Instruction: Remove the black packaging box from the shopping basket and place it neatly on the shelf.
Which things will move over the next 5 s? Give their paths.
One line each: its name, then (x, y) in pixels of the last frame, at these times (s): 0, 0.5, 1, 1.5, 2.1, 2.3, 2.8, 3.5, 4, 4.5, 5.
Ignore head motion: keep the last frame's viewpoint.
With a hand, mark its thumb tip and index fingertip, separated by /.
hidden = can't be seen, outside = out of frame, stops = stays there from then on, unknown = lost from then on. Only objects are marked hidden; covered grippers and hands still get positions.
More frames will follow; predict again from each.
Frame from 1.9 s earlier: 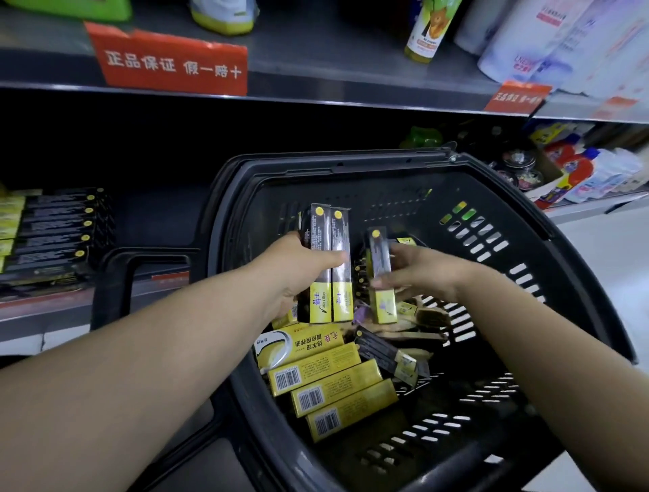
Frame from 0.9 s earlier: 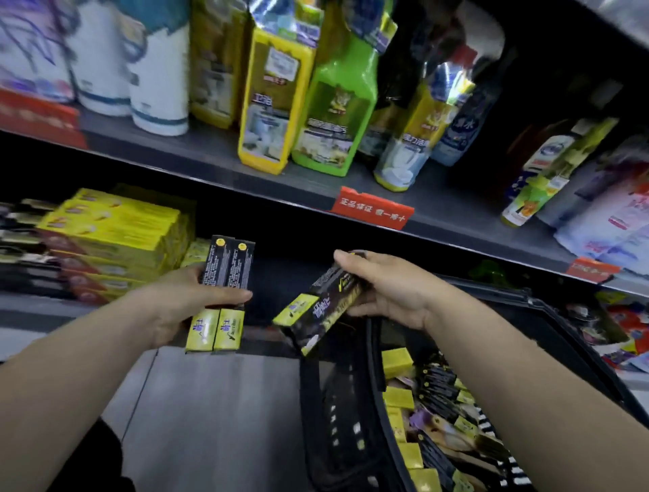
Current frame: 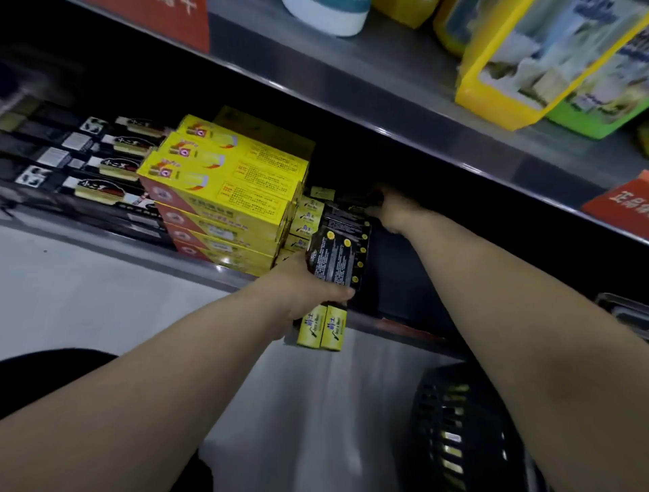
black and yellow slim box: (340, 292) (350, 277) (378, 193) (341, 192) (337, 192) (336, 192) hidden hidden hidden hidden hidden
black and yellow slim box: (318, 289) (328, 273) (319, 271) (317, 279) (318, 277) (321, 276) (358, 260) (320, 254) (332, 259) stops
left hand: (357, 291)/(336, 270) (366, 278)/(347, 258) (349, 252)/(321, 251) (347, 265)/(327, 259) (347, 265)/(337, 260) (352, 263)/(329, 250) (369, 274)/(357, 244) (263, 254)/(288, 253) (345, 264)/(354, 263) outside outside
right hand: (364, 208)/(368, 190) (357, 230)/(338, 208) (397, 182)/(403, 180) (365, 190)/(369, 180) (364, 217)/(355, 189) (360, 217)/(352, 188) (364, 278)/(366, 247) (345, 275)/(330, 238) (369, 271)/(366, 240) outside outside/(572, 487)

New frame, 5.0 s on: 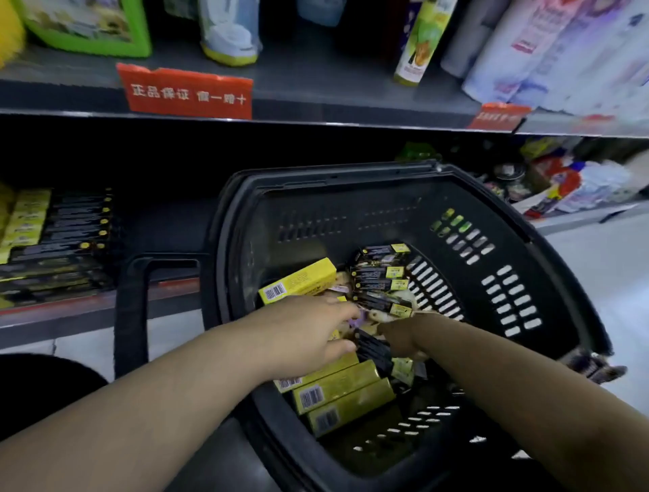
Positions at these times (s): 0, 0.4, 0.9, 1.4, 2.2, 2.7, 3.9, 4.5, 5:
black and yellow slim box: hidden hidden hidden (319, 296) (317, 289) (324, 288) (248, 274) outside outside
black and yellow slim box: (383, 357) (383, 357) (383, 357) (383, 357) (357, 286) (344, 284) (288, 249) outside outside
black and yellow slim box: hidden hidden hidden hidden hidden (373, 302) (325, 217) (93, 229) (59, 204)
left hand: (361, 340)/(366, 311) (346, 344)/(347, 325) (344, 337)/(339, 315) (342, 297)/(319, 292) (342, 282)/(308, 275) (349, 294)/(331, 281) (317, 249)/(309, 236) outside/(11, 266) outside
right hand: (388, 348)/(378, 329) (355, 348)/(354, 329) (354, 351)/(352, 330) (328, 272)/(325, 294) (353, 255)/(353, 259) (386, 309)/(388, 294) (327, 205)/(308, 225) (91, 222)/(109, 191) (65, 202)/(75, 188)

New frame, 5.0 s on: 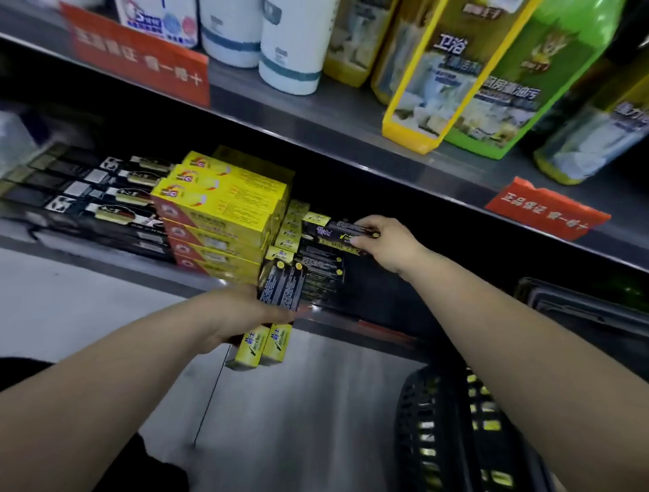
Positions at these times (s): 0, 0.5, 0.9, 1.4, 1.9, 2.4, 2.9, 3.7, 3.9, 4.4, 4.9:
black and yellow slim box: (261, 312) (276, 300) (288, 278) (283, 272) (286, 272) (292, 269) (305, 260) (354, 360) (354, 360) (349, 376) (319, 333)
black and yellow slim box: (284, 312) (297, 302) (310, 280) (343, 219) (312, 230) (314, 236) hidden hidden hidden hidden hidden
black and yellow slim box: (339, 233) (310, 250) hidden hidden hidden hidden hidden hidden hidden hidden hidden
left hand: (302, 316)/(282, 307) (309, 305)/(296, 295) (321, 290)/(308, 279) (299, 255)/(296, 272) (301, 257)/(295, 270) (301, 254)/(294, 269) (318, 249)/(305, 257) (326, 296)/(331, 296) (317, 303)/(316, 303) (313, 315)/(310, 312) (330, 313)/(313, 318)
right hand: (349, 236)/(351, 224) (329, 286)/(323, 242) (319, 257)/(308, 213) (355, 205)/(362, 210) (315, 249)/(322, 230) (326, 285)/(320, 230) (309, 269)/(287, 228) (354, 309)/(361, 303) (331, 286)/(329, 279) (356, 389)/(373, 372) (318, 357)/(300, 345)

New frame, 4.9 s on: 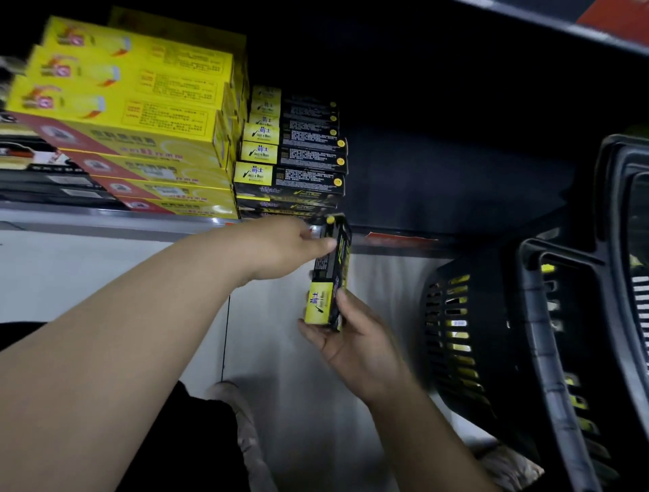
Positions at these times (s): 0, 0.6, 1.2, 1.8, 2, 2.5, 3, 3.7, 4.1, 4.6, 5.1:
black and yellow slim box: (329, 272) (280, 230) (302, 80) (282, 90) hidden hidden hidden hidden hidden hidden hidden
black and yellow slim box: hidden hidden hidden hidden hidden hidden (641, 273) outside outside (638, 268) (633, 260)
black and yellow slim box: hidden hidden hidden hidden hidden hidden hidden hidden outside (594, 285) outside
left hand: (337, 238)/(316, 244) (344, 195)/(341, 189) (316, 230)/(300, 173) (311, 211)/(299, 167) (354, 179)/(346, 145) outside outside outside/(641, 266) outside outside/(628, 263) outside/(646, 255)
right hand: (331, 291)/(306, 280) (326, 214)/(303, 162) (338, 102)/(332, 79) (301, 137)/(312, 105) (368, 143)/(353, 112) outside (635, 315)/(635, 281) (639, 270)/outside outside/(628, 244) (604, 295)/(594, 271) outside/(613, 268)

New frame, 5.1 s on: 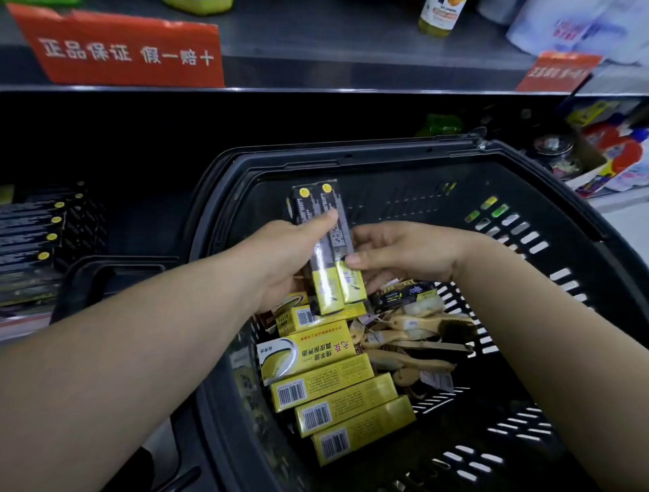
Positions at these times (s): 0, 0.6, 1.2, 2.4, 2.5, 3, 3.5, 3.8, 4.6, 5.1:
black and yellow slim box: (317, 250) (312, 253) (313, 230) outside outside outside outside outside outside outside
black and yellow slim box: (342, 241) (340, 250) (337, 221) outside outside outside outside outside outside hidden
black and yellow slim box: (403, 294) (393, 297) (370, 224) outside outside outside hidden hidden hidden hidden
left hand: (342, 220)/(339, 241) (351, 247)/(324, 237) (352, 198)/(343, 215) outside outside outside outside outside outside outside
right hand: (345, 262)/(328, 259) (408, 302)/(397, 277) (369, 220)/(354, 183) outside outside/(17, 153) (37, 192)/(41, 181) outside outside (50, 182)/(34, 162) (6, 234)/outside

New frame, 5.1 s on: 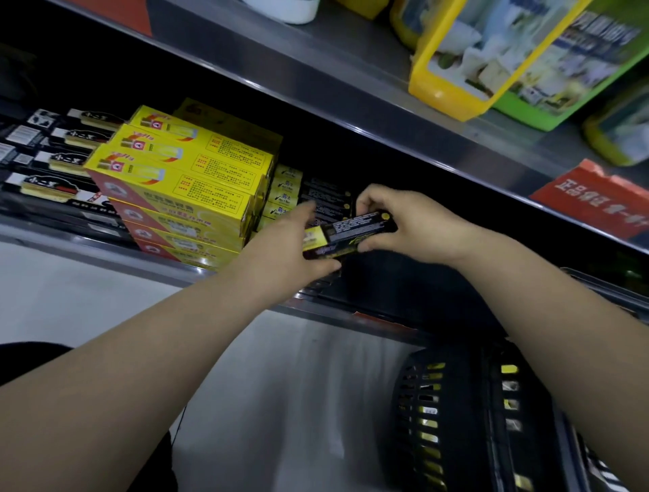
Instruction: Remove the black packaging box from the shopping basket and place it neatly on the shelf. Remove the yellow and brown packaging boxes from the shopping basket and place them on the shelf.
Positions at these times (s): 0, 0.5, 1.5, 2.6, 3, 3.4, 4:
black and yellow slim box: (348, 234) (330, 158) hidden hidden hidden hidden hidden
wide yellow carton with barcode: outside outside outside (483, 484) outside outside outside
left hand: (341, 263)/(324, 204) (324, 275)/(319, 237) (556, 387)/(567, 353) outside/(583, 472) (640, 466)/(624, 423) outside outside/(631, 429)
right hand: (354, 251)/(357, 221) (360, 167)/(350, 143) (561, 372)/(563, 367) outside/(478, 446) outside/(608, 459) outside outside/(479, 472)

